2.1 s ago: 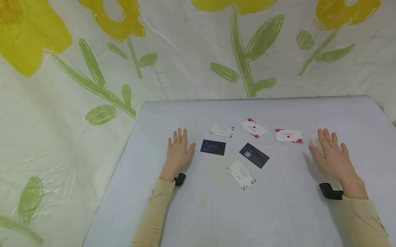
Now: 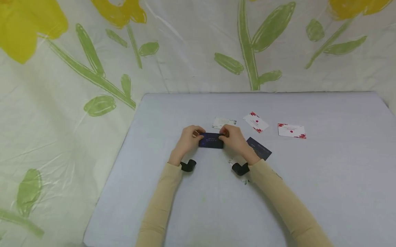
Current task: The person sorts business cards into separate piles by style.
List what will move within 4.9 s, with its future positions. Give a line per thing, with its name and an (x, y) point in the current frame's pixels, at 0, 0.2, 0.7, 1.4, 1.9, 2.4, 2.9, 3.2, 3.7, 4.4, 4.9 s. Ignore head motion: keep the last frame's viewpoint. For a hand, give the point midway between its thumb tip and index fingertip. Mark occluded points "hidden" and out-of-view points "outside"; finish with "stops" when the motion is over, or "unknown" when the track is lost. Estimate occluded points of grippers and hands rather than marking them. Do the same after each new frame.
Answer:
dark business card with QR code: (259, 149) (259, 149) (259, 149) (259, 149) (257, 150) (257, 149) (257, 149) (255, 145) (231, 136) (208, 142) (207, 142)
left hand: (201, 135) (198, 135) (198, 138) (220, 129) (250, 142) (250, 144) (249, 144) (246, 137) (219, 128) (196, 137) (197, 138)
right hand: (217, 136) (214, 136) (214, 139) (243, 131) (262, 152) (261, 155) (261, 153) (263, 144) (239, 133) (215, 138) (214, 139)

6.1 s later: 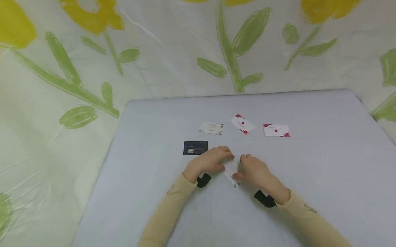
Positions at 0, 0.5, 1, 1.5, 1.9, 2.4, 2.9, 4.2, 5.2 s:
white business card with green leaves: (231, 172) (232, 172) (231, 159) (228, 147) (228, 148) (228, 148) (227, 149) (227, 149) hidden
white business card with green leaves: (212, 128) (212, 128) (212, 128) (212, 128) (212, 128) (212, 128) (213, 128) (225, 134) (228, 148)
left hand: (226, 164) (226, 166) (221, 151) (218, 141) (218, 142) (216, 139) (203, 123) (214, 127) (215, 143)
right hand: (236, 173) (235, 179) (240, 155) (235, 142) (235, 143) (234, 142) (218, 129) (232, 128) (234, 142)

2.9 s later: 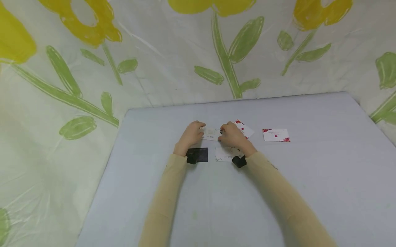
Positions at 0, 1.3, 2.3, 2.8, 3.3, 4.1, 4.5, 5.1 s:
white business card with green leaves: (212, 134) (223, 140) (227, 154) stops
left hand: (202, 129) (213, 133) (215, 148) (216, 149) (223, 136) (238, 124) stops
right hand: (217, 134) (231, 133) (234, 148) (234, 149) (242, 136) (245, 134) (245, 134) (253, 128)

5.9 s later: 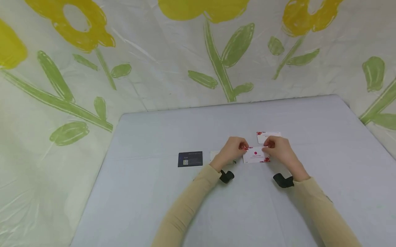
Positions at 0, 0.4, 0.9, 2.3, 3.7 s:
white business card with red flowers: (269, 136) (269, 136) (269, 136) (272, 137) (258, 155)
left hand: (244, 150) (243, 151) (243, 152) (259, 136) (243, 151)
right hand: (262, 148) (261, 149) (261, 151) (276, 136) (264, 149)

